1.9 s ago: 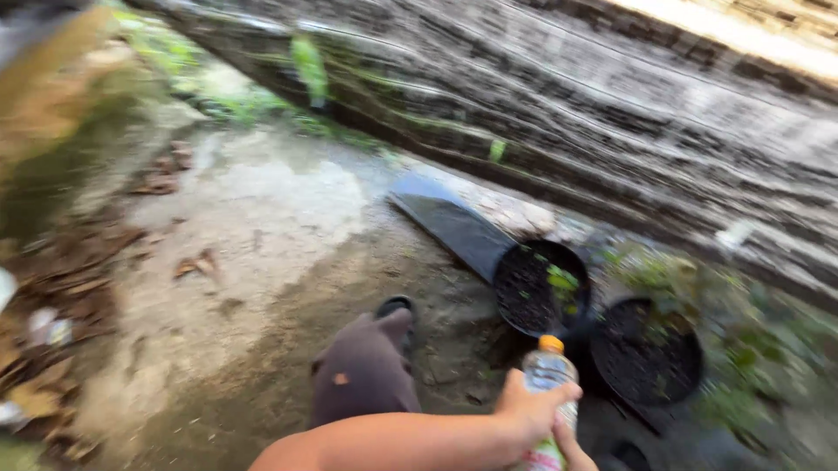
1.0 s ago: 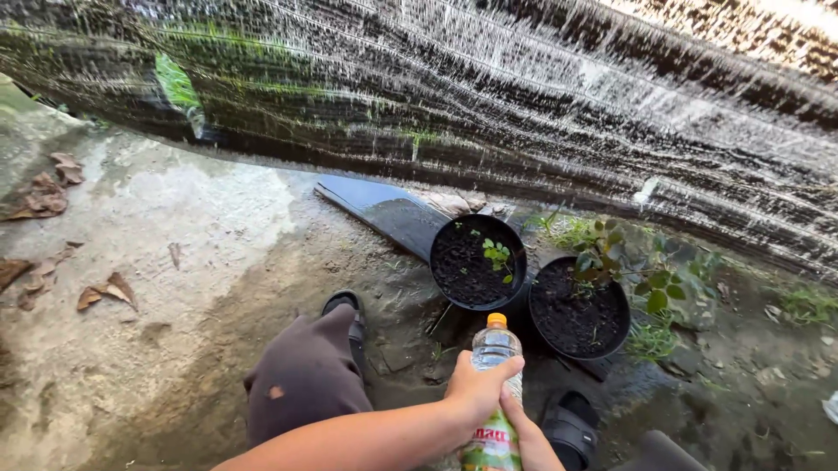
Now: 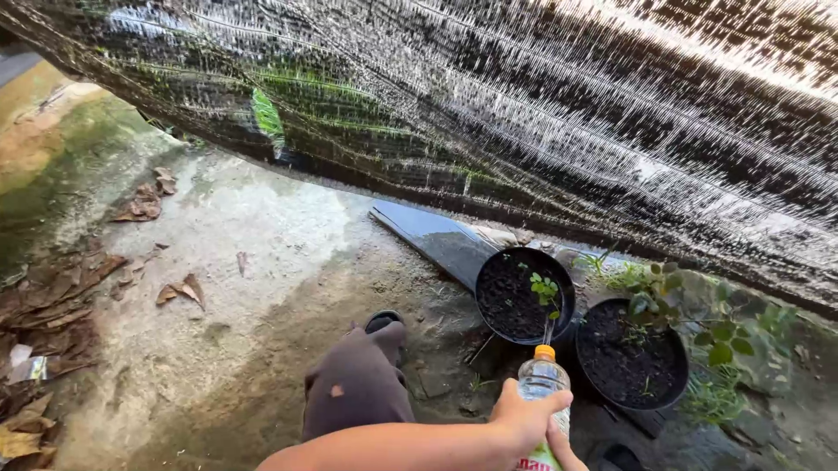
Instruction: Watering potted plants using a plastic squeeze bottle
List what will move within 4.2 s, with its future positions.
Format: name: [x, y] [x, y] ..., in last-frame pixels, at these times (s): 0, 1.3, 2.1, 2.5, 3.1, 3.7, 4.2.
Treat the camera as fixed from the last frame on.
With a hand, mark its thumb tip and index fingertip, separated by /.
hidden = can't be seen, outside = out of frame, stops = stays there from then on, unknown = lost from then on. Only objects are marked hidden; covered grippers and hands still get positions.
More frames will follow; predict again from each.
clear plastic bottle with orange cap: [542, 421] [531, 436] [526, 439] [515, 429] [525, 456] [523, 445] [551, 445]
left hand: [566, 395]/[534, 400] [562, 401]/[535, 400] [559, 403]/[534, 403] [545, 401]/[523, 403] [552, 407]/[531, 405] [547, 407]/[533, 405] [583, 408]/[576, 381]
right hand: [546, 421]/[518, 412] [537, 426]/[505, 421] [531, 431]/[506, 432] [516, 429]/[497, 435] [536, 434]/[505, 448] [529, 435]/[506, 437] [542, 455]/[539, 446]

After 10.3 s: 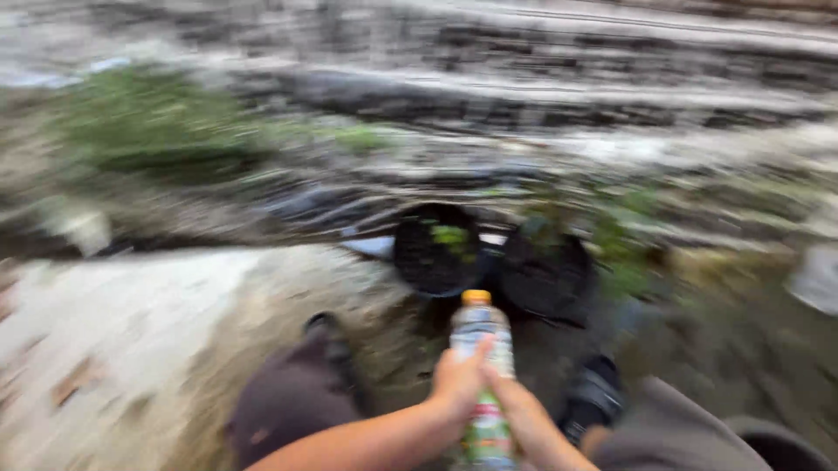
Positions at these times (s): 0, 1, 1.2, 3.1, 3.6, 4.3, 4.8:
clear plastic bottle with orange cap: [483, 382] [497, 379] [503, 383] hidden hidden [578, 332] [474, 388]
left hand: [491, 341]/[494, 357] [507, 341]/[507, 352] [514, 343]/[514, 354] unknown
right hand: [487, 371]/[464, 380] [496, 368]/[481, 368] [505, 369]/[494, 371] unknown

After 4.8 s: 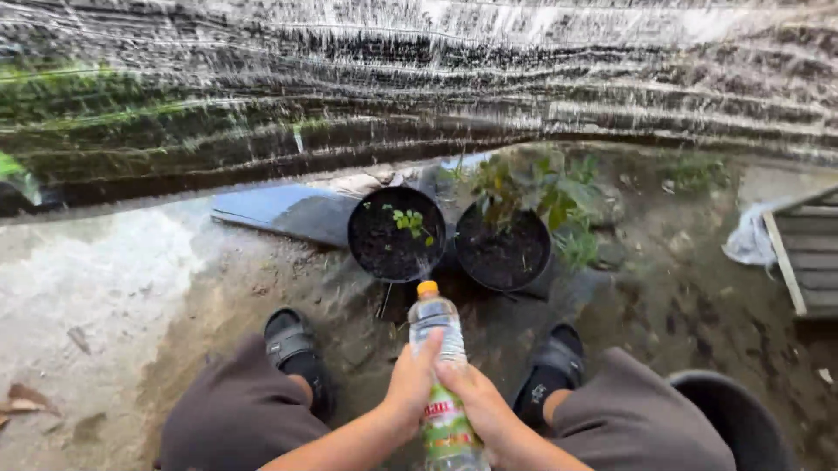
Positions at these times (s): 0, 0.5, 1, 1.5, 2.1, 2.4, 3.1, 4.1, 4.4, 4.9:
clear plastic bottle with orange cap: [443, 382] [429, 346] [454, 341] [480, 376] [482, 379] [458, 369] [407, 375] [462, 365] [487, 372] [499, 374]
left hand: [437, 335]/[445, 347] [438, 318]/[438, 338] [468, 320]/[461, 332] [505, 334]/[497, 344] [512, 331]/[499, 343] [470, 314]/[464, 330] [398, 315]/[401, 334] [477, 306]/[469, 324] [511, 319]/[500, 332] [524, 326]/[514, 341]
right hand: [439, 368]/[430, 366] [429, 347]/[421, 345] [451, 345]/[445, 346] [489, 355]/[471, 356] [499, 348]/[477, 343] [460, 334]/[445, 347] [397, 344]/[394, 351] [468, 329]/[455, 338] [499, 338]/[481, 343] [513, 344]/[499, 351]

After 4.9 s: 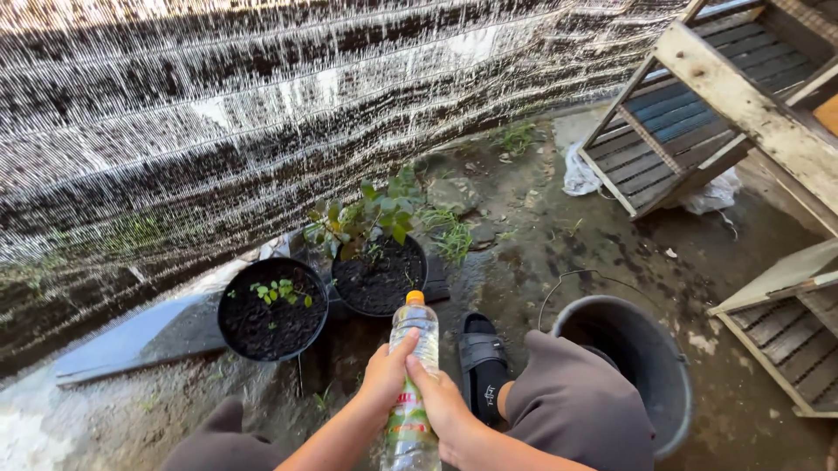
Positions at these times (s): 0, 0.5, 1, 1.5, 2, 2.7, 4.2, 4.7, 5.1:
clear plastic bottle with orange cap: [412, 390] [349, 377] [305, 378] [283, 375] [291, 377] [296, 342] [327, 383] [337, 379] [334, 379]
left hand: [416, 333]/[417, 351] [349, 344]/[353, 345] [296, 356]/[303, 343] [271, 373]/[278, 334] [268, 368]/[270, 316] [264, 338]/[272, 296] [318, 358]/[322, 363] [339, 356]/[339, 366] [334, 354]/[334, 364]
right hand: [410, 356]/[405, 369] [346, 377]/[349, 369] [299, 408]/[313, 369] [292, 420]/[281, 373] [295, 407]/[287, 351] [329, 360]/[308, 346] unknown

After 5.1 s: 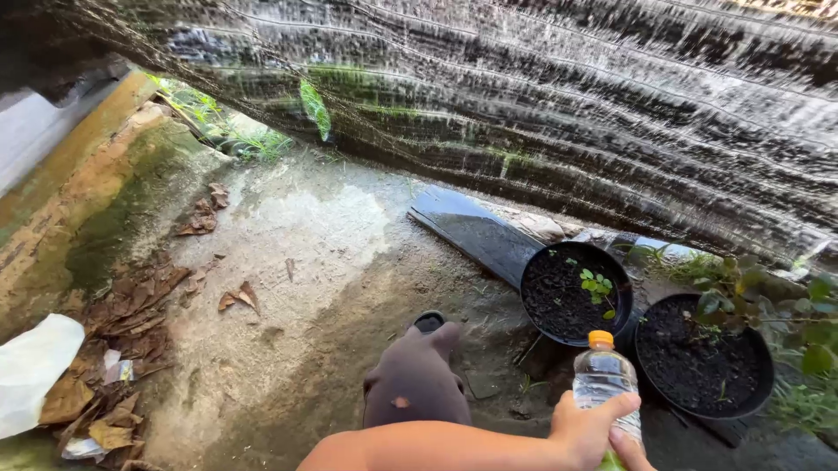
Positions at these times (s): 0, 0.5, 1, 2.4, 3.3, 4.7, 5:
clear plastic bottle with orange cap: [608, 413] [614, 460] [602, 469] outside [610, 463] [577, 444] [574, 442]
left hand: [632, 398]/[614, 400] [641, 419]/[620, 419] [624, 421]/[605, 428] [656, 421]/[629, 429] [637, 406]/[614, 417] [590, 383]/[573, 396] [585, 380]/[572, 394]

